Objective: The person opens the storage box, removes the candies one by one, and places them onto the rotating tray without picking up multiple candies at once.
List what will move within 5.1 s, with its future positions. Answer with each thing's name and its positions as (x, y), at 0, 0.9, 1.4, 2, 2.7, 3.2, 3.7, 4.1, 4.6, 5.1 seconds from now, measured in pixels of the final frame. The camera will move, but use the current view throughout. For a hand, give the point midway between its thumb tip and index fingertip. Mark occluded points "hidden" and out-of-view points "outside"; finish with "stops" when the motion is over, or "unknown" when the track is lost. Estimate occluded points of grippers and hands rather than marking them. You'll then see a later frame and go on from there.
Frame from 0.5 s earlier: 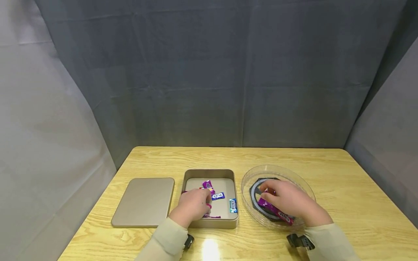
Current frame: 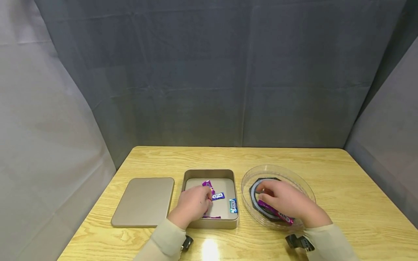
purple wrapped candy: (206, 205) (229, 200) (234, 203) (236, 205) (266, 197) (267, 198) (270, 201) stops
left hand: (216, 199) (232, 198) (237, 202) (237, 204) (232, 201) (228, 199) (220, 190) (217, 193) (215, 199) (212, 201)
right hand: (261, 192) (244, 198) (240, 204) (244, 205) (277, 191) (278, 192) (272, 189) (269, 188) stops

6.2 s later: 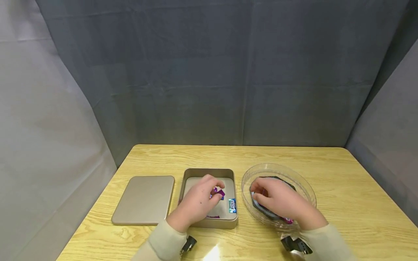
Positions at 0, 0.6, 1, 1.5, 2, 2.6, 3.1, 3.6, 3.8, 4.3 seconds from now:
purple wrapped candy: (218, 193) (230, 199) (234, 199) (246, 195) (267, 192) (270, 192) (277, 193) stops
left hand: (229, 190) (240, 195) (242, 198) (239, 199) (234, 196) (226, 193) (218, 196) (215, 203) stops
right hand: (256, 192) (240, 206) (239, 204) (252, 196) (273, 189) (275, 189) (272, 189) (270, 187) (268, 187) (266, 186)

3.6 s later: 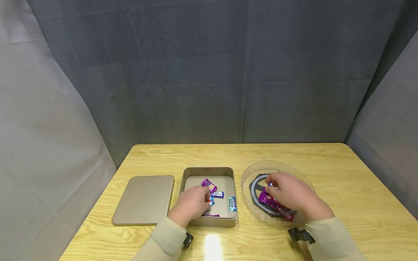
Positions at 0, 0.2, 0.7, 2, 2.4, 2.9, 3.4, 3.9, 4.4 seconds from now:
red and blue wrapped candy: (208, 204) (208, 204) (208, 204) (233, 196) (236, 198) (250, 190) (269, 189) hidden hidden
left hand: (215, 202) (214, 201) (215, 201) (240, 195) (243, 197) (241, 197) (237, 195) (231, 196) (214, 196)
right hand: (270, 185) (268, 184) (266, 183) (239, 197) (240, 199) (256, 190) (274, 188) (267, 187) (256, 191)

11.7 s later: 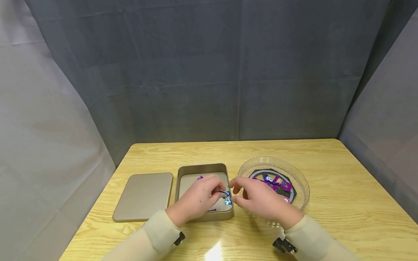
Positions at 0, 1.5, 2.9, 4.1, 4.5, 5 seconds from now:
dark blue wrapped candy: (225, 193) (271, 189) hidden hidden hidden (282, 194)
red and blue wrapped candy: hidden hidden (205, 194) (206, 190) (216, 192) (231, 197)
left hand: (230, 191) (231, 194) (210, 192) (213, 192) (222, 191) (233, 196)
right hand: (235, 191) (276, 188) (262, 184) (257, 190) (246, 192) (235, 197)

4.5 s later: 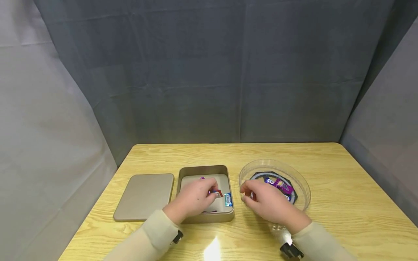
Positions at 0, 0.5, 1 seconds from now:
red and blue wrapped candy: (217, 194) (231, 199) (233, 199)
left hand: (222, 192) (234, 198) (238, 199)
right hand: (247, 194) (236, 199) (240, 200)

